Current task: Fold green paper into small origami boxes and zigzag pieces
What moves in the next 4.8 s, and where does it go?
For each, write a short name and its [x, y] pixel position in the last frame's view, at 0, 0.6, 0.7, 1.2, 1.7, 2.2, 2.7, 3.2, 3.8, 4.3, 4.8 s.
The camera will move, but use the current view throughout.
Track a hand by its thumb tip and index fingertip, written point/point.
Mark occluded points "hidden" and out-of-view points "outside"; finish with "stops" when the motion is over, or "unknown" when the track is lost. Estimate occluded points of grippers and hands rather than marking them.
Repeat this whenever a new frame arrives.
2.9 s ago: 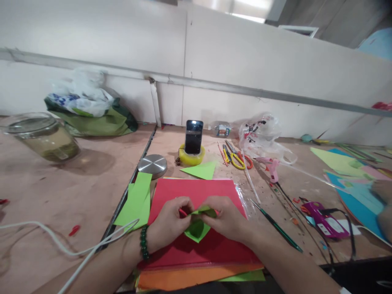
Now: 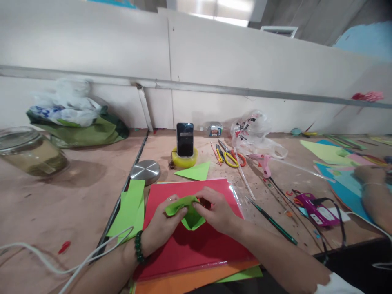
green origami box: [189, 212] [182, 209] [182, 209] [185, 215] [187, 214] [182, 206] [179, 212] [182, 226] [183, 225] [185, 224] [183, 210]
left hand: [187, 207]/[186, 210] [182, 204]/[187, 203] [183, 203]/[187, 203] [184, 209]/[190, 210] [186, 207]/[184, 217] [181, 204]/[183, 204] [184, 204]/[180, 208] [191, 216]/[188, 219] [191, 217]/[189, 220] [190, 218]/[187, 220] [180, 208]/[186, 198]
right hand: [195, 203]/[193, 204] [199, 205]/[192, 206] [199, 206]/[192, 208] [198, 210]/[191, 209] [194, 204]/[197, 207] [184, 224]/[188, 200] [186, 235]/[186, 217] [186, 250]/[177, 224] [187, 247]/[177, 217] [188, 220]/[190, 216] [197, 213]/[199, 210]

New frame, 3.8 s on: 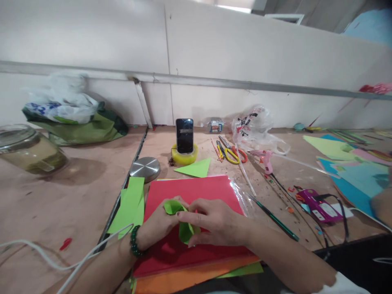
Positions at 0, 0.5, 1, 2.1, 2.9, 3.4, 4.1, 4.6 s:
green origami box: [183, 222] [185, 221] [182, 207] [181, 214] [188, 221] [185, 219] [188, 221] [188, 221]
left hand: [191, 214]/[189, 217] [190, 216]/[187, 218] [179, 205]/[186, 196] [183, 209]/[190, 203] [187, 217]/[186, 224] [186, 207]/[187, 214] [182, 215]/[186, 220] [182, 214]/[188, 222]
right hand: [187, 244]/[176, 215] [188, 218]/[190, 213] [197, 210]/[199, 207] [196, 208]/[189, 204] [193, 210]/[196, 214] [191, 204]/[191, 206] [196, 212]/[194, 214] [191, 209]/[192, 212]

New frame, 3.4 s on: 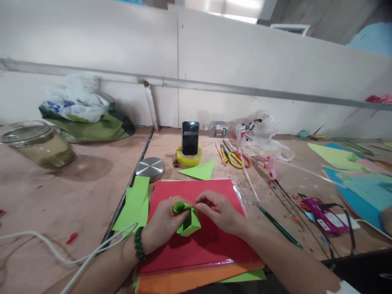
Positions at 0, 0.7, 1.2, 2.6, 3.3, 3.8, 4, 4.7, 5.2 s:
green origami box: [189, 220] [192, 222] [192, 222] [195, 211] [195, 213] [196, 215] [197, 215] [197, 214] [191, 206]
left hand: [191, 208]/[191, 216] [185, 216]/[189, 221] [186, 214]/[191, 223] [201, 231]/[198, 190] [195, 227]/[197, 189] [187, 222]/[204, 201] [187, 223]/[206, 200] [184, 224]/[205, 198] [189, 220]/[197, 199]
right hand: [195, 205]/[195, 207] [199, 213]/[198, 216] [195, 210]/[196, 213] [197, 201]/[200, 206] [200, 206]/[201, 208] [201, 208]/[203, 212] [201, 208]/[201, 212] [201, 211]/[202, 216] [207, 204]/[205, 210]

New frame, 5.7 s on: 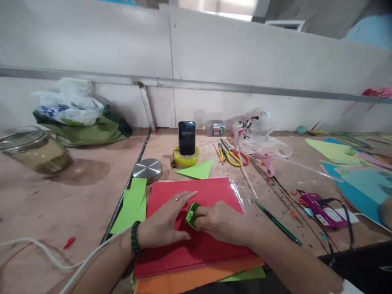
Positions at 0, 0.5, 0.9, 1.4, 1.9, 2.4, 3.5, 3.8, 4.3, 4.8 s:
green origami box: [193, 216] [194, 209] [188, 205] [187, 212] [188, 215] [191, 217] [191, 209] [193, 214] [196, 219] [190, 220]
left hand: [190, 237]/[197, 194] [191, 231]/[189, 184] [193, 217]/[195, 188] [187, 221]/[199, 196] [186, 223]/[204, 200] [186, 215]/[201, 200] [175, 211]/[192, 192] [177, 213]/[196, 197] [184, 216]/[198, 207] [178, 218]/[194, 202]
right hand: [199, 225]/[201, 229] [197, 219]/[198, 222] [191, 217]/[195, 225] [199, 208]/[195, 210] [198, 210]/[197, 216] [197, 209]/[196, 216] [208, 209]/[210, 202] [212, 207]/[212, 203] [209, 216]/[209, 213] [196, 217]/[197, 218]

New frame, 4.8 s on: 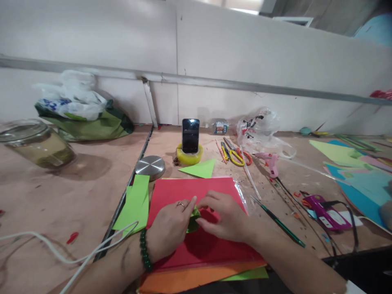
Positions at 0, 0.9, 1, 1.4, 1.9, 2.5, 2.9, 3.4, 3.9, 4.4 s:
green origami box: [194, 219] [192, 207] [192, 206] [190, 209] [192, 212] [191, 212] [192, 213] [195, 211] [192, 214] [193, 210]
left hand: [181, 216]/[197, 200] [200, 219]/[198, 200] [199, 218]/[197, 202] [193, 217]/[198, 199] [190, 219]/[199, 197] [192, 221]/[199, 191] [193, 224]/[199, 190] [197, 224]/[203, 192] [196, 235]/[201, 192] [194, 225]/[199, 190]
right hand: [200, 216]/[201, 216] [200, 208]/[203, 209] [195, 216]/[199, 215] [194, 213]/[197, 217] [190, 219]/[197, 226] [190, 222]/[196, 228] [190, 222]/[198, 226] [192, 218]/[200, 232] [195, 230]/[197, 222] [195, 219]/[199, 226]

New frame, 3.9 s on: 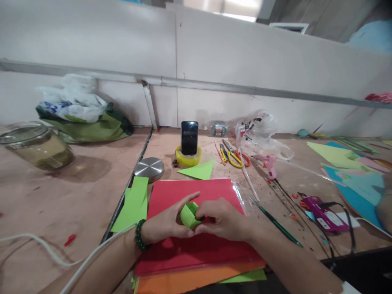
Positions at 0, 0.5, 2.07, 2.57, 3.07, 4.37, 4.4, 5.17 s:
green origami box: [190, 216] [192, 212] hidden [236, 196] stops
green paper triangle: [199, 171] [199, 171] [190, 173] [190, 168] [192, 206] [193, 207] [193, 207] [199, 208]
left hand: [194, 236]/[199, 194] [192, 227]/[198, 191] [188, 207]/[189, 204] [191, 210]/[198, 192] [176, 207]/[180, 214] [162, 231]/[178, 223] [159, 232]/[177, 223] [184, 222]/[191, 207]
right hand: [194, 232]/[196, 224] [193, 221]/[198, 228] [193, 181]/[201, 180] [198, 169]/[197, 163] [204, 205]/[194, 190] [206, 230]/[201, 227] [210, 229]/[204, 227] [223, 227]/[216, 227]

